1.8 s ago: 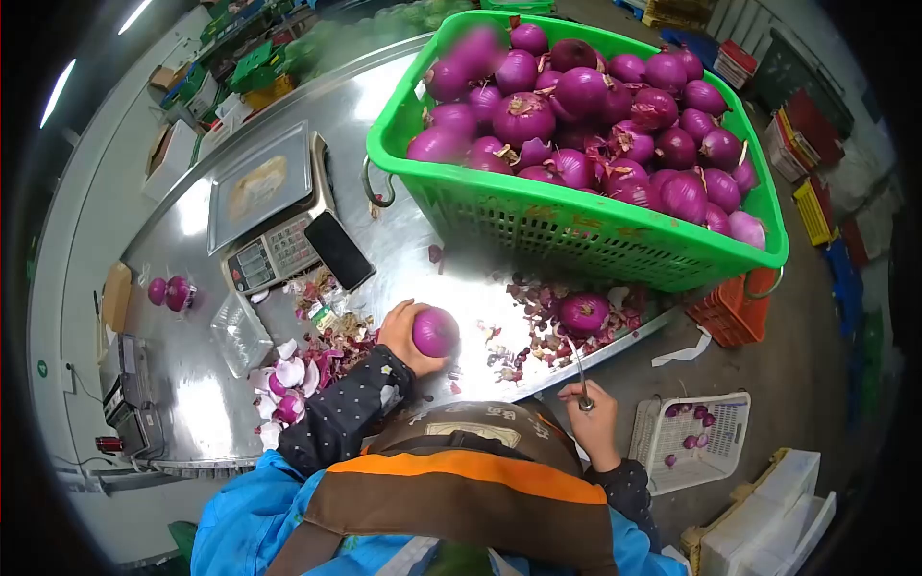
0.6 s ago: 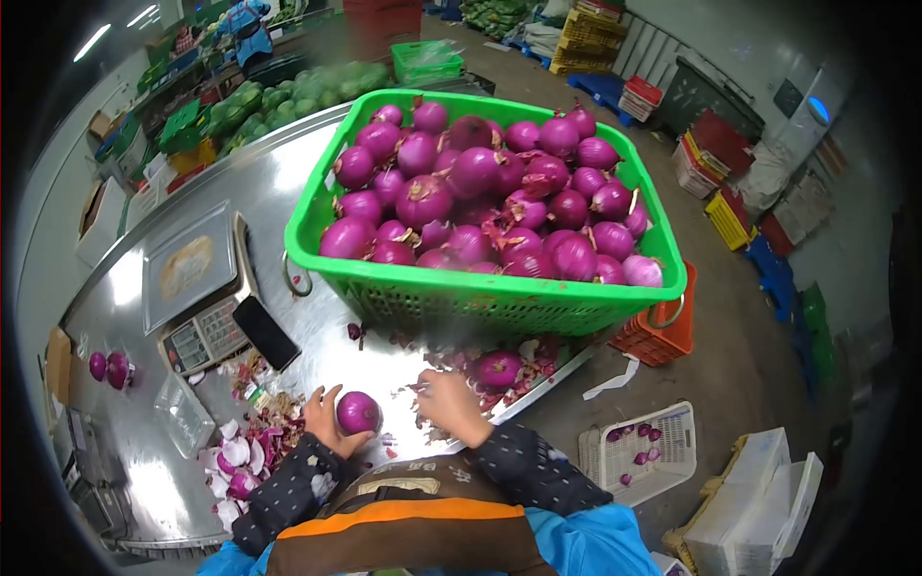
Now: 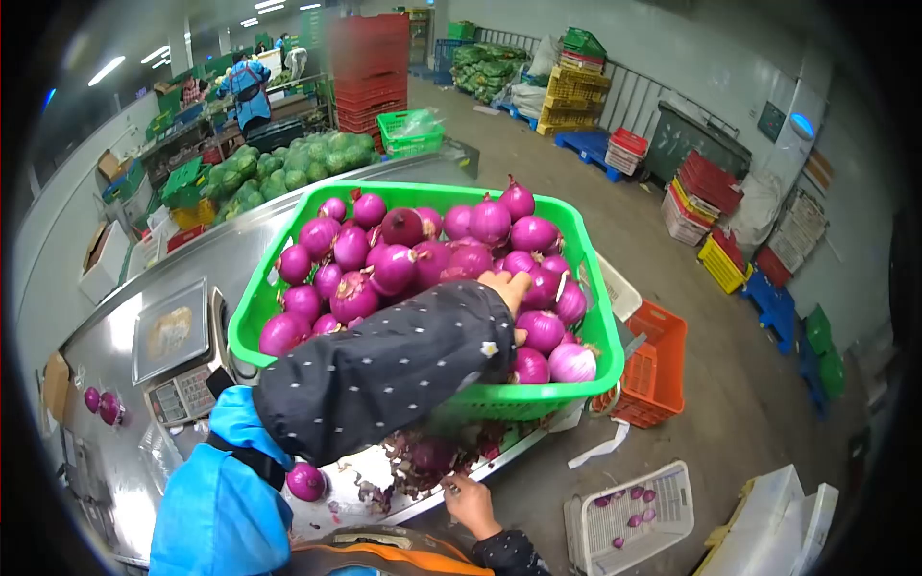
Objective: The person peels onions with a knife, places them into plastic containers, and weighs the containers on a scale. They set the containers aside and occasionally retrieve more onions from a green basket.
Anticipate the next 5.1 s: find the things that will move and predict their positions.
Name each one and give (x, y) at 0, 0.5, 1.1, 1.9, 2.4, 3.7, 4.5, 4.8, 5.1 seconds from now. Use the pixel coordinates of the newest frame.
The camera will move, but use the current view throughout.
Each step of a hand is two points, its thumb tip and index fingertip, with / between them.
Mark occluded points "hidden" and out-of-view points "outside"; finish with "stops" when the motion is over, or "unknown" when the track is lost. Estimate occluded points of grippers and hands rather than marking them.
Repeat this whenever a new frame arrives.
curved knife: (449, 485) (457, 485) (463, 471) (471, 451) (439, 518) (441, 505) (398, 525) (430, 513) (443, 512)
red onion: hidden hidden (451, 275) (402, 501) (398, 505) (392, 513) (387, 520) (384, 530) (397, 511)
left hand: (520, 335)/(521, 288) (494, 215)/(503, 200) (473, 316)/(467, 261) (414, 522)/(388, 487) (405, 527)/(382, 489) (398, 540)/(376, 492) (368, 524)/(394, 501) (357, 535)/(393, 516) (368, 499)/(406, 495)
right hand: (450, 488)/(447, 483) (454, 485)/(450, 482) (452, 485)/(449, 479) (435, 476)/(442, 475) (419, 523)/(418, 510) (457, 512)/(449, 509) (424, 525)/(421, 521) (448, 518)/(442, 513) (399, 541)/(412, 487)

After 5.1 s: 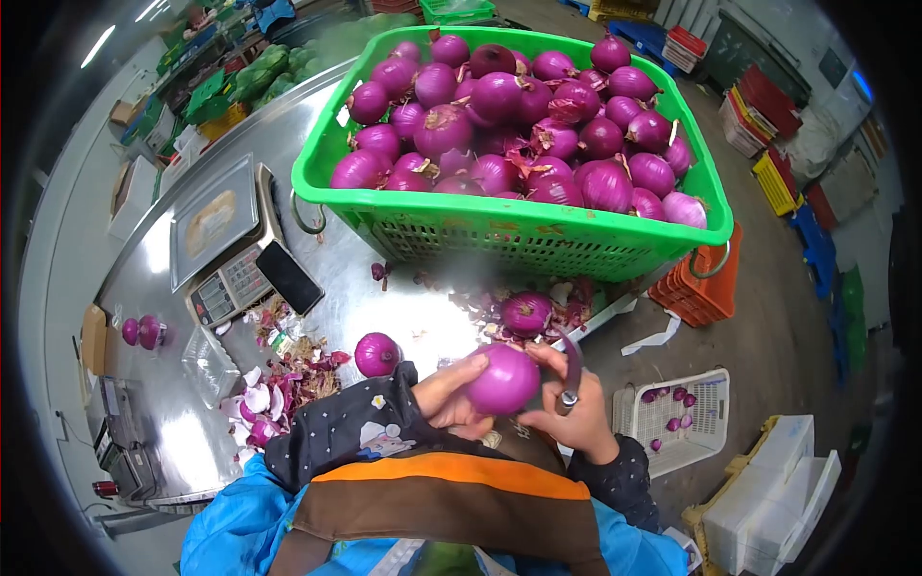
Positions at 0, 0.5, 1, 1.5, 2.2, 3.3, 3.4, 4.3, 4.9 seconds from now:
curved knife: (572, 372) (537, 397) (512, 410) (527, 365) hidden hidden hidden (294, 351) (384, 358)
red onion: (377, 354) (377, 354) (377, 354) (377, 354) (419, 359) (209, 389) (202, 402) (181, 442) (181, 442)
red onion: (501, 379) (479, 373) (492, 413) (479, 355) (375, 358) (185, 400) (182, 416) (174, 451) (174, 451)
clear plastic tray: hidden hidden hidden (408, 355) (408, 355) (202, 397) (196, 411) (185, 447) (185, 447)
left hand: (483, 360)/(517, 356) (501, 410)/(487, 359) (492, 440)/(509, 400) (500, 375)/(463, 319) (339, 354)/(331, 342) (207, 414)/(182, 389) (199, 428)/(177, 408) (237, 401)/(238, 395) (228, 398)/(225, 395)
right hand: (515, 416)/(536, 340) (550, 380)/(545, 378) (543, 396)/(534, 391) (539, 365)/(531, 361) (421, 382)/(434, 333) (229, 378)/(221, 362) (202, 401)/(198, 385) (301, 391)/(301, 387) (391, 400)/(390, 398)

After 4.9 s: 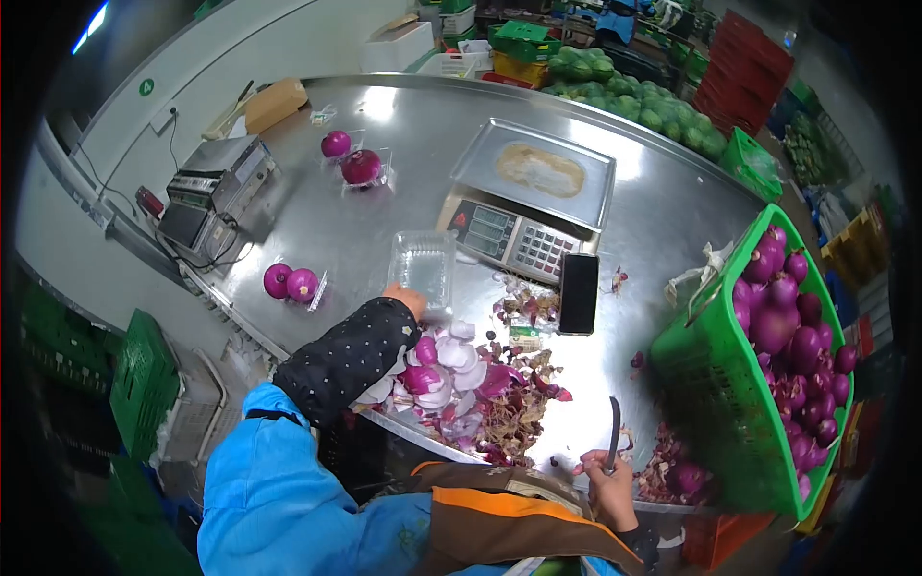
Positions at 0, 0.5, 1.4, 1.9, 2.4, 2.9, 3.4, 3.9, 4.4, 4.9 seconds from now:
curved knife: (614, 436) (645, 466) (713, 549) (719, 547) (706, 544) (691, 544) (701, 558) (675, 538) (673, 541) (686, 527)
red onion: hidden hidden hidden hidden hidden (841, 384) (768, 506) (688, 524) (679, 533) (709, 503)
clear plastic tray: (422, 274) (529, 389) hidden hidden hidden hidden hidden (610, 427) stops
left hand: (418, 320)/(415, 312) (503, 389)/(514, 382) (808, 459)/(817, 433) (817, 445)/(836, 421) (843, 410)/(850, 388) (836, 399)/(846, 372) (775, 512)/(770, 493) (676, 549)/(695, 523) (664, 559)/(683, 531) (698, 520)/(724, 484)
right hand: (587, 468)/(585, 464) (613, 486)/(612, 480) (689, 556)/(690, 549) (698, 553)/(697, 544) (689, 553)/(690, 545) (673, 553)/(673, 547) (698, 551)/(695, 546) (685, 541)/(688, 541) (685, 540)/(690, 538) (692, 530)/(694, 525)

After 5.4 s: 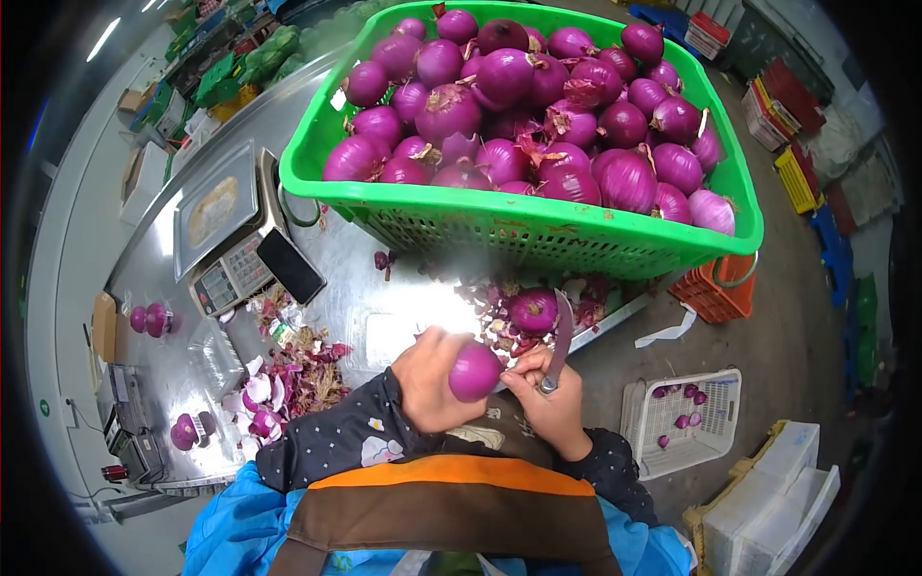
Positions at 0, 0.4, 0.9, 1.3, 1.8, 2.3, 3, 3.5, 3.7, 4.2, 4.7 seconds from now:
curved knife: (559, 348) (542, 324) (566, 328) (514, 396) (552, 371) (516, 349) (538, 376) (518, 403) (573, 415) (601, 361) (613, 352)
red onion: (475, 370) (501, 376) (492, 380) (479, 376) (478, 399) (458, 396) (367, 326) (373, 338) (370, 341) (379, 342) (379, 342)
left hand: (480, 392)/(474, 340) (495, 402)/(502, 330) (507, 413)/(499, 367) (497, 406)/(484, 359) (492, 433)/(486, 368) (446, 397)/(484, 371) (382, 341)/(354, 315) (385, 365)/(348, 328) (381, 371)/(357, 333) (645, 209)/(650, 148) (632, 159)/(613, 116)
right hand: (505, 381)/(511, 367) (522, 363)/(504, 355) (505, 366)/(504, 350) (539, 397)/(528, 387) (555, 390)/(551, 383) (488, 374)/(493, 357) (535, 381)/(533, 365) (527, 422)/(518, 406) (571, 415)/(560, 414) (584, 396)/(573, 391) (596, 380)/(588, 375)

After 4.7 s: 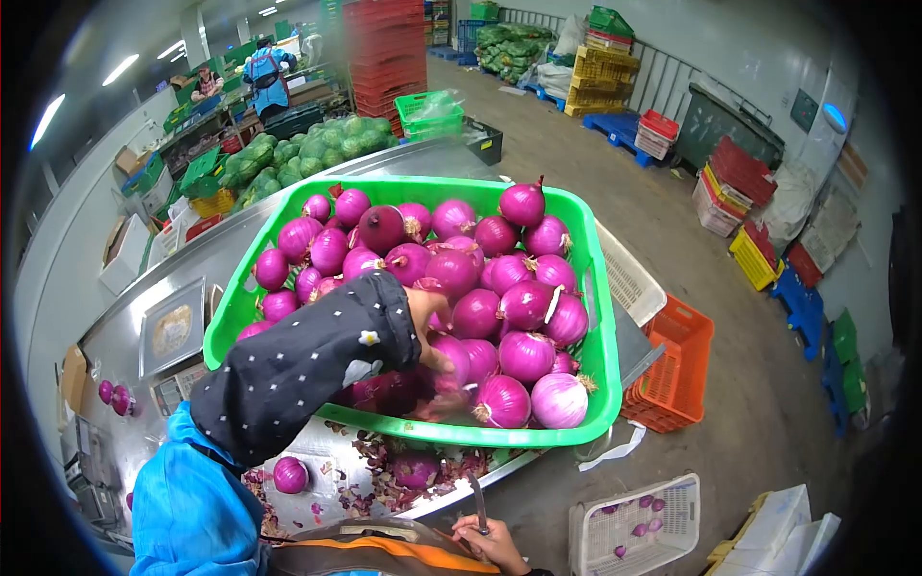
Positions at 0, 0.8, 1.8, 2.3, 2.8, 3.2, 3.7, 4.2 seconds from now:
curved knife: (480, 507) (478, 499) (354, 544) (381, 530) (397, 496) (380, 493) (360, 518) (429, 508)
red onion: (521, 204) (528, 191) (327, 540) (311, 508) (338, 504) (337, 513) (339, 512) (331, 527)
left hand: (449, 367)/(446, 319) (533, 222)/(511, 177) (342, 565)/(337, 527) (324, 522)/(301, 486) (332, 534)/(336, 478) (354, 541)/(341, 505) (358, 538)/(339, 501) (344, 561)/(338, 505)
right hand: (460, 529)/(455, 524) (460, 533)/(457, 529) (384, 538)/(377, 537) (398, 533)/(388, 526) (352, 515)/(359, 485) (345, 510)/(350, 494) (384, 525)/(376, 522) (424, 517)/(415, 509)

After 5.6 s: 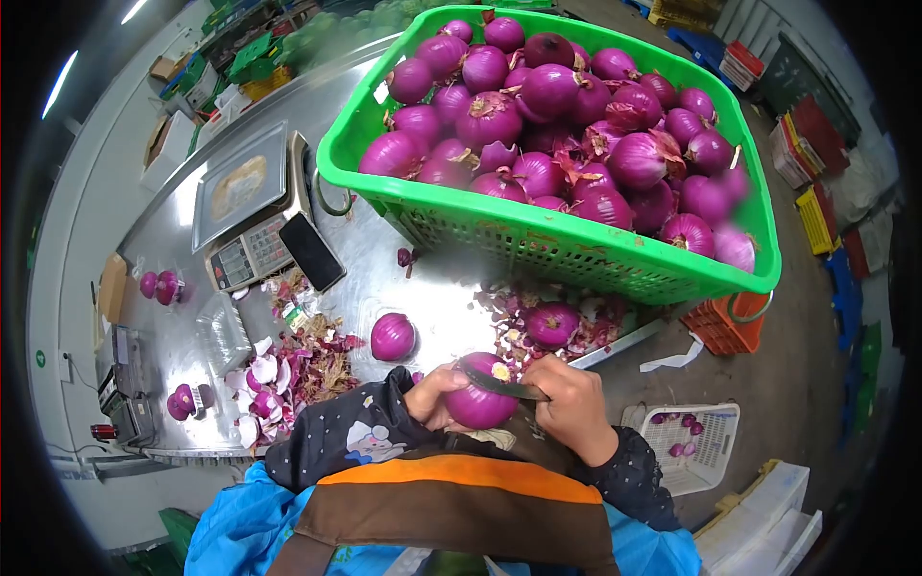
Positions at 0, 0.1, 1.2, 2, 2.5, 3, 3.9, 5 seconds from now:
curved knife: (504, 386) (511, 385) (463, 321) (264, 335) (308, 332) (355, 329) (433, 434) (664, 377)
red onion: (392, 337) (392, 337) (392, 337) (207, 315) (188, 334) (173, 348) (173, 348) hidden
red onion: (480, 392) (480, 396) (393, 337) (219, 342) (189, 349) (166, 355) (166, 355) hidden
clear plastic tray: (422, 338) (422, 338) (419, 343) (235, 320) (201, 338) (173, 354) (173, 354) hidden
clear plastic tray: (223, 333) (223, 333) (223, 333) (223, 333) (223, 333) (220, 334) (395, 351) (507, 287)
left hand: (463, 374)/(499, 362) (460, 380)/(502, 369) (363, 347)/(362, 323) (210, 377)/(190, 348) unknown
right hand: (546, 387)/(533, 385) (553, 386)/(540, 384) (462, 348)/(463, 339) (271, 364)/(268, 348) unknown

